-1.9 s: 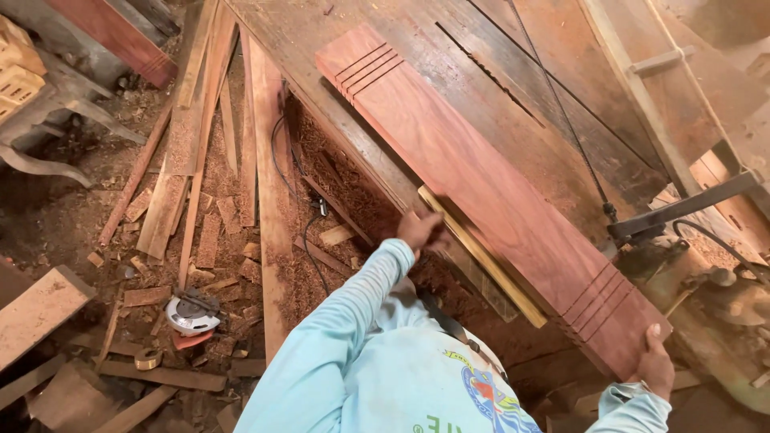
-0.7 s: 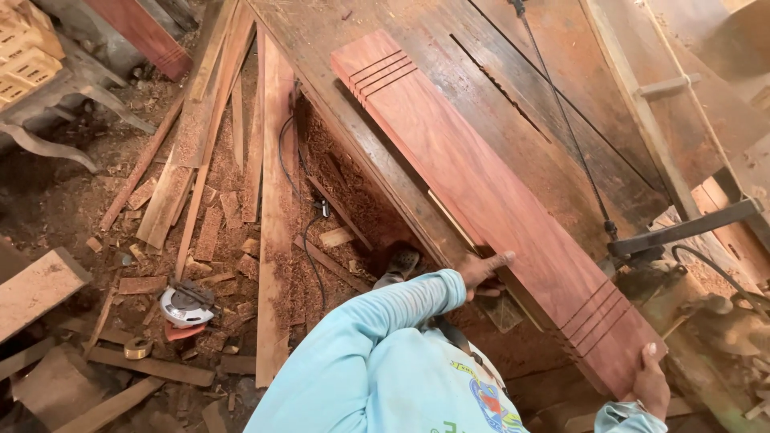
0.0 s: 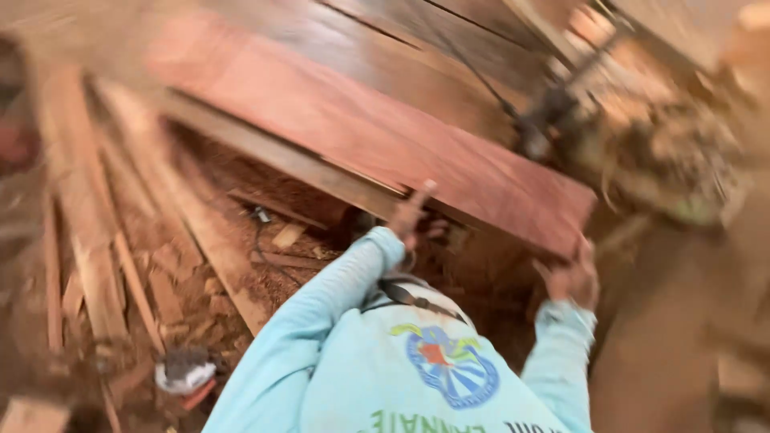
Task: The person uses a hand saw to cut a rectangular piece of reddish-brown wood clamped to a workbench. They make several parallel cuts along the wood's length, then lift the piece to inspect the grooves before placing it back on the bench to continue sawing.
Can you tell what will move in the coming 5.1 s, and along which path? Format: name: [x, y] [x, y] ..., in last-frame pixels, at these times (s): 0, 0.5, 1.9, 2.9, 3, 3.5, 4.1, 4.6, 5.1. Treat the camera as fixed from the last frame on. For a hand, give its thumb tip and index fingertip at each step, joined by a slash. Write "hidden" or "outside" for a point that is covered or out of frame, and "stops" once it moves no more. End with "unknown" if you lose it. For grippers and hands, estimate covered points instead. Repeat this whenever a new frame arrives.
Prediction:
reddish-brown grooved plank: [373, 138] [376, 128] [404, 148] [417, 145] [418, 148] [401, 139] [388, 129] [374, 126] [392, 141]
wooden-framed bow saw: [523, 12] [523, 12] [523, 12] [523, 12] [523, 12] [523, 12] outside outside [698, 296]
left hand: [433, 184]/[436, 190] [456, 190]/[459, 205] [390, 160]/[386, 178] [418, 169]/[421, 172] [416, 170]/[421, 172] [440, 120]/[425, 106] [446, 116]/[441, 104] [459, 124]/[458, 107] [549, 160]/[521, 158]
right hand: [590, 240]/[574, 223] [584, 238]/[582, 225] [605, 253]/[601, 241] [613, 249]/[602, 241] [614, 250]/[605, 244] [571, 140]/[575, 136] [564, 68]/[563, 79] [701, 290]/[665, 274] [582, 406]/[565, 403]

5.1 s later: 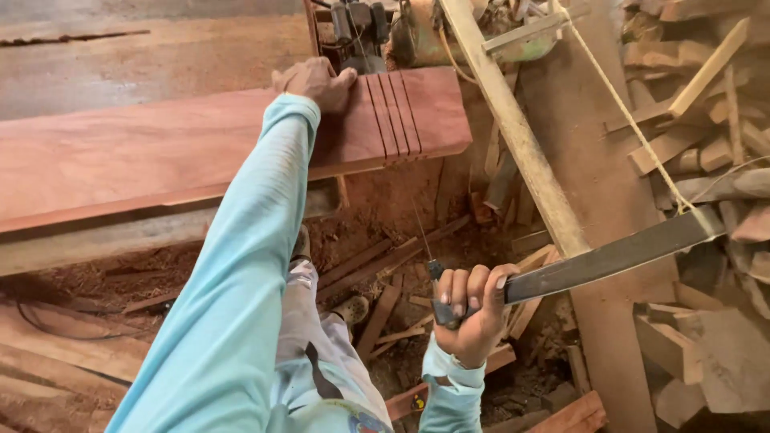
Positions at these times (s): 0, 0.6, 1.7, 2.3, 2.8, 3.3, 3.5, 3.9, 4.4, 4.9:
reddish-brown grooved plank: [180, 150] [195, 150] [199, 146] [197, 147] [195, 147] [202, 145] [202, 146] [197, 147] [202, 146] [193, 149]
wooden-framed bow saw: [496, 84] [470, 91] [471, 106] [474, 112] [468, 99] [484, 124] [481, 120] [462, 92] [484, 128] [455, 74]
right hand: [500, 278]/[488, 287] [487, 272]/[473, 278] [493, 296]/[480, 301] [498, 309]/[484, 316] [489, 293]/[475, 303] [513, 334]/[495, 343] [510, 335]/[495, 341] [483, 276]/[471, 287] [504, 336]/[490, 349] [467, 241]/[453, 255]

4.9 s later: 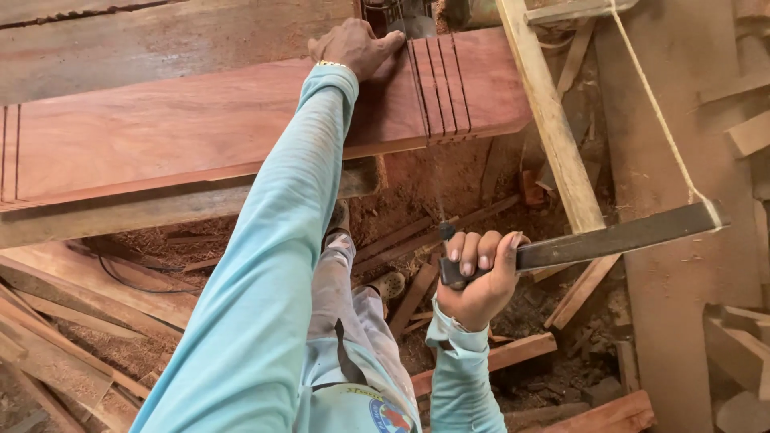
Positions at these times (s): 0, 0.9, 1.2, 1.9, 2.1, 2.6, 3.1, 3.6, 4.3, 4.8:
reddish-brown grooved plank: [235, 124] [230, 117] [227, 119] [226, 137] [228, 133] [219, 126] [218, 127] [233, 128] [230, 132] [227, 126]
wooden-framed bow saw: [522, 36] outside outside [552, 144] [555, 153] [522, 36] [522, 54] [554, 144] [537, 81] [530, 60]
left hand: [399, 31]/[372, 58] [399, 29]/[372, 56] [378, 74]/[366, 46] [362, 117]/[342, 71] [365, 110]/[338, 64] [365, 92]/[335, 53] [376, 78]/[353, 41] stops
right hand: [520, 237]/[503, 252] [511, 186]/[491, 204] [500, 184]/[518, 161] [538, 363]/[540, 361] [549, 380]/[547, 378] [521, 226]/[515, 230] [515, 242]/[512, 243] [536, 372]/[537, 368] [518, 284]/[520, 282] [502, 250]/[499, 258]

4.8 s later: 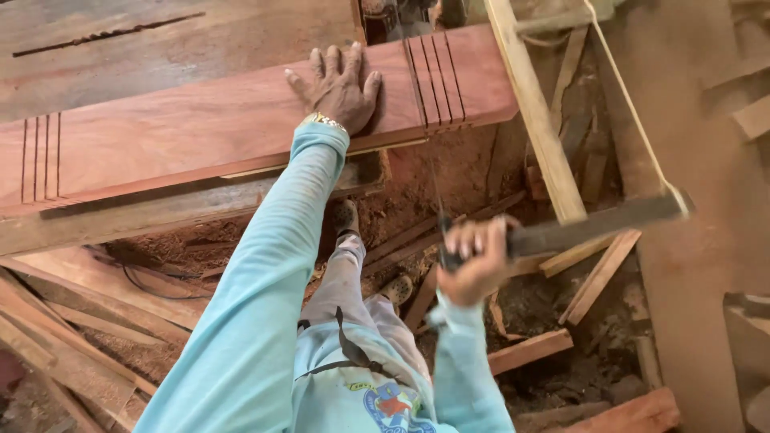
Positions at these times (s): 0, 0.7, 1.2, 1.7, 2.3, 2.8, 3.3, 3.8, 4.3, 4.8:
wooden-framed bow saw: [510, 42] [504, 42] [531, 112] [504, 46] [489, 9] [517, 83] [532, 109] [505, 34] [496, 27] [526, 109]
right hand: [496, 221]/[495, 229] [497, 230]/[492, 242] [525, 329]/[524, 328] [507, 222]/[502, 230] [498, 181]/[496, 185] [516, 275]/[509, 281] [525, 318]/[523, 321] [518, 217]/[510, 224] [499, 203]/[494, 209] [524, 308]/[521, 311]

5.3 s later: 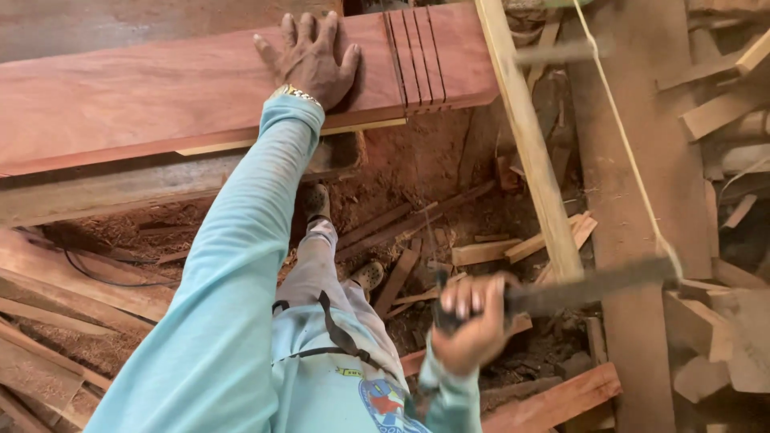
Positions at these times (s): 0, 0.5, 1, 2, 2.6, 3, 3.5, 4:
wooden-framed bow saw: [508, 70] [502, 17] [490, 6] [513, 58] [501, 39] [491, 21] [515, 94] [504, 53]
right hand: [499, 280]/[493, 288] [486, 185]/[482, 188] [482, 207]/[474, 218] [500, 267]/[498, 272] [494, 235]/[488, 245] [478, 221]/[475, 231] [503, 301]/[499, 304] [498, 261]/[492, 271]

